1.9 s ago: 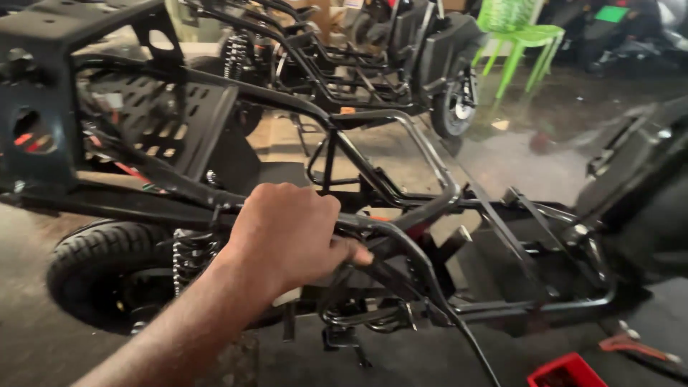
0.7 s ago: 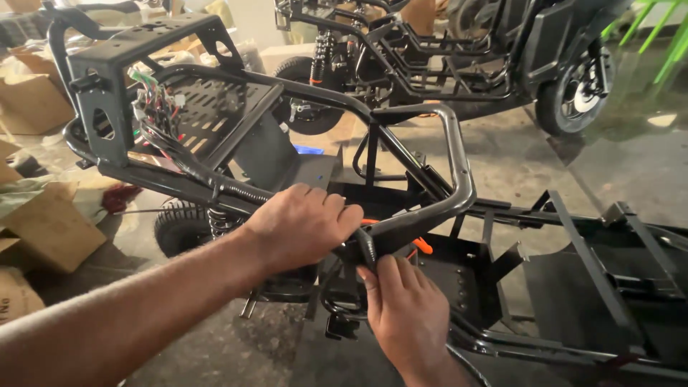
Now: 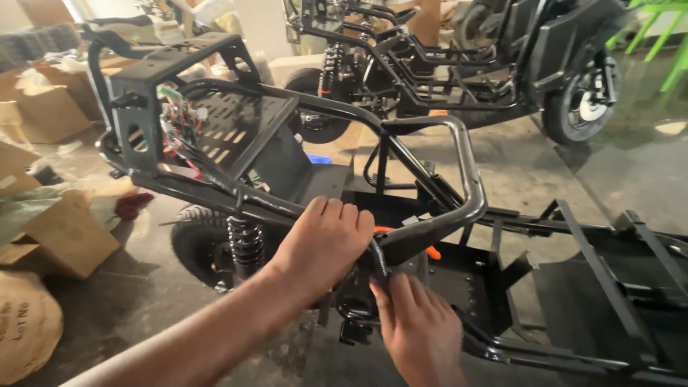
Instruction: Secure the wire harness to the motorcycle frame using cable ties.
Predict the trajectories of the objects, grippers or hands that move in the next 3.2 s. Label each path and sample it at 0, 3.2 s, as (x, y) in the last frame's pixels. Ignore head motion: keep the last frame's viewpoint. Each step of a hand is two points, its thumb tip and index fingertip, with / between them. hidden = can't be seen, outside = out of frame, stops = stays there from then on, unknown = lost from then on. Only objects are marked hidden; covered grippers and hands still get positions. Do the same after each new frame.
black corrugated wire harness: (344, 224) (487, 182)
left hand: (348, 230)/(347, 229) outside
right hand: (377, 291)/(390, 290) outside

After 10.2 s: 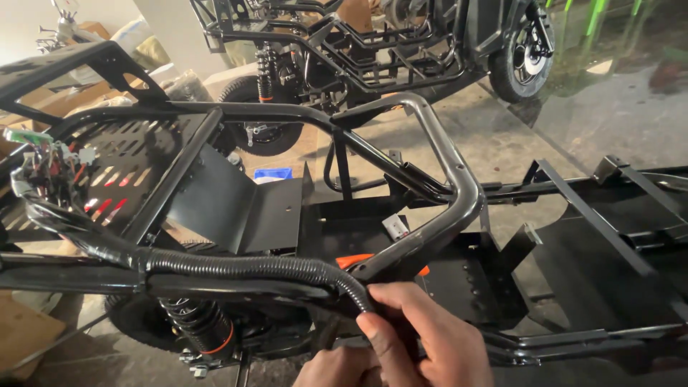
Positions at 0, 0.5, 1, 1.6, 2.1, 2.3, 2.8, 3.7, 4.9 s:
black corrugated wire harness: (320, 273) (319, 280) (329, 277) (321, 272) (299, 269) (298, 265) (295, 265) (319, 261) (311, 271)
black cable tie: hidden hidden (332, 329) hidden hidden hidden hidden (442, 333) (445, 317)
left hand: (380, 367)/(384, 361) (369, 360)/(366, 358) (353, 373)/(358, 372) (379, 340)/(388, 348) (380, 338)/(391, 335) (380, 337)/(394, 333) (360, 378)/(361, 372) (392, 373)/(406, 352) (424, 324)/(425, 332)
right hand: (367, 329)/(367, 303) (368, 330)/(372, 308) (403, 330)/(403, 308) (412, 326)/(410, 310) (415, 338)/(405, 290) (415, 336)/(406, 312) (412, 333)/(422, 315) (426, 335)/(426, 323) (472, 315)/(467, 300)

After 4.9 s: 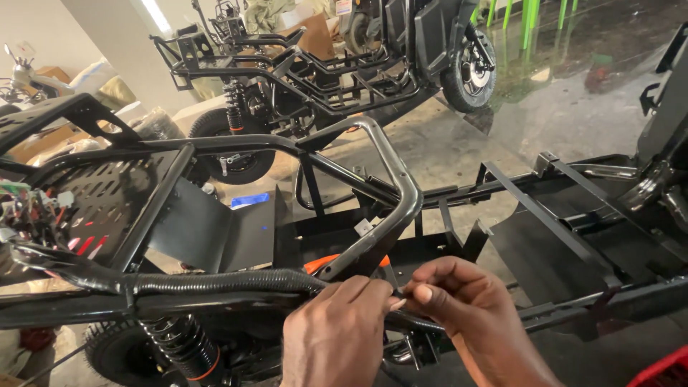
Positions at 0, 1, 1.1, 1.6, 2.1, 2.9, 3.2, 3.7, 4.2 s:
black cable tie: (400, 293) (395, 293) (396, 307) (384, 298) (384, 297) (385, 297) (383, 298) (383, 302) (403, 330)
left hand: (382, 300)/(382, 305) (382, 309)/(397, 298) (384, 314)/(398, 306) (388, 331)/(380, 287) (374, 337)/(381, 330) (379, 342)/(384, 334) (382, 344)/(386, 336) (371, 334)/(387, 326) (378, 320)/(380, 302)
right hand: (423, 289)/(419, 279) (407, 299)/(383, 275) (399, 317)/(375, 298) (398, 303)/(400, 315) (401, 301)/(407, 312) (400, 303)/(402, 318) (403, 306)/(409, 317) (394, 319)/(399, 328) (403, 323)/(383, 318)

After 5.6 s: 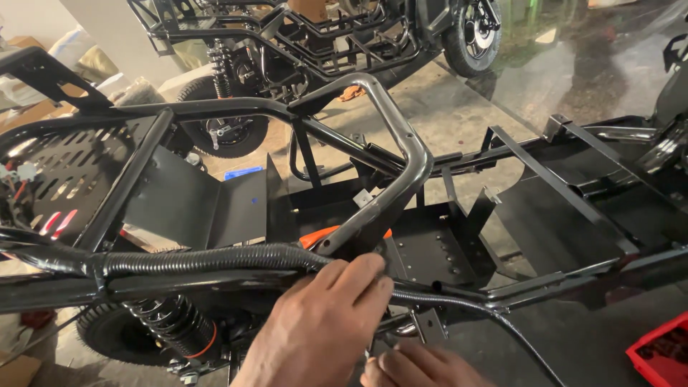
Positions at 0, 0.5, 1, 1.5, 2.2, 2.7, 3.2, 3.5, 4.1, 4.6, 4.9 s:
black corrugated wire harness: (285, 256) (286, 256) (283, 256) (287, 252) (274, 261) (268, 267) (269, 265) (265, 266) (268, 261) stops
black cable tie: (369, 349) (373, 355) (363, 377) (379, 354) hidden hidden hidden hidden hidden hidden hidden
left hand: (360, 311)/(379, 285) (360, 294)/(373, 280) (362, 291)/(369, 281) (351, 289)/(363, 272) (375, 284)/(358, 284) (365, 285)/(385, 251) (357, 285)/(349, 278) (356, 287)/(345, 282) (378, 298)/(341, 266) (352, 275)/(350, 262) (354, 283)/(348, 273)

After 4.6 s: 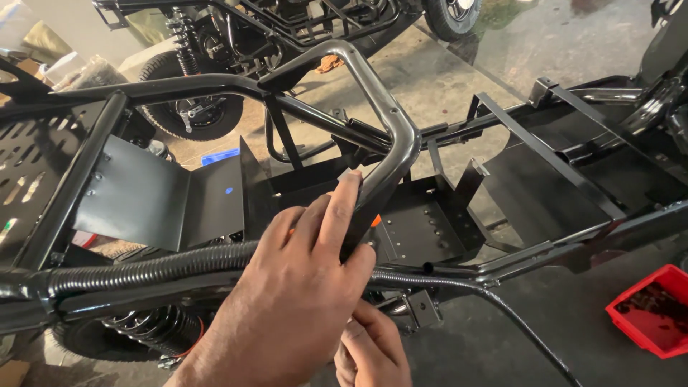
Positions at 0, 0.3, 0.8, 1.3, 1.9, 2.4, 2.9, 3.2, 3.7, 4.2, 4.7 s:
black corrugated wire harness: (245, 255) (245, 257) (243, 261) (245, 264) (228, 268) (235, 268) (216, 269) (268, 260) (288, 269) (276, 266) (272, 240)
black cable tie: hidden hidden hidden (350, 328) (352, 305) (352, 314) (358, 344) stops
left hand: (342, 268)/(338, 253) (345, 276)/(337, 266) (336, 270)/(332, 260) (344, 269)/(332, 263) (326, 284)/(327, 273) (321, 282)/(325, 266) (339, 303)/(387, 233) (347, 296)/(307, 215) (386, 266)/(324, 245) (335, 289)/(294, 269) (248, 276)/(234, 256)
right hand: (340, 325)/(321, 306) (340, 319)/(329, 315) (344, 326)/(325, 320) (350, 345)/(330, 337) (355, 310)/(365, 342) (368, 313)/(380, 346) (391, 346)/(390, 308) (377, 281)/(371, 272) (380, 289)/(375, 268) (365, 296)/(356, 278) (365, 270)/(360, 276)

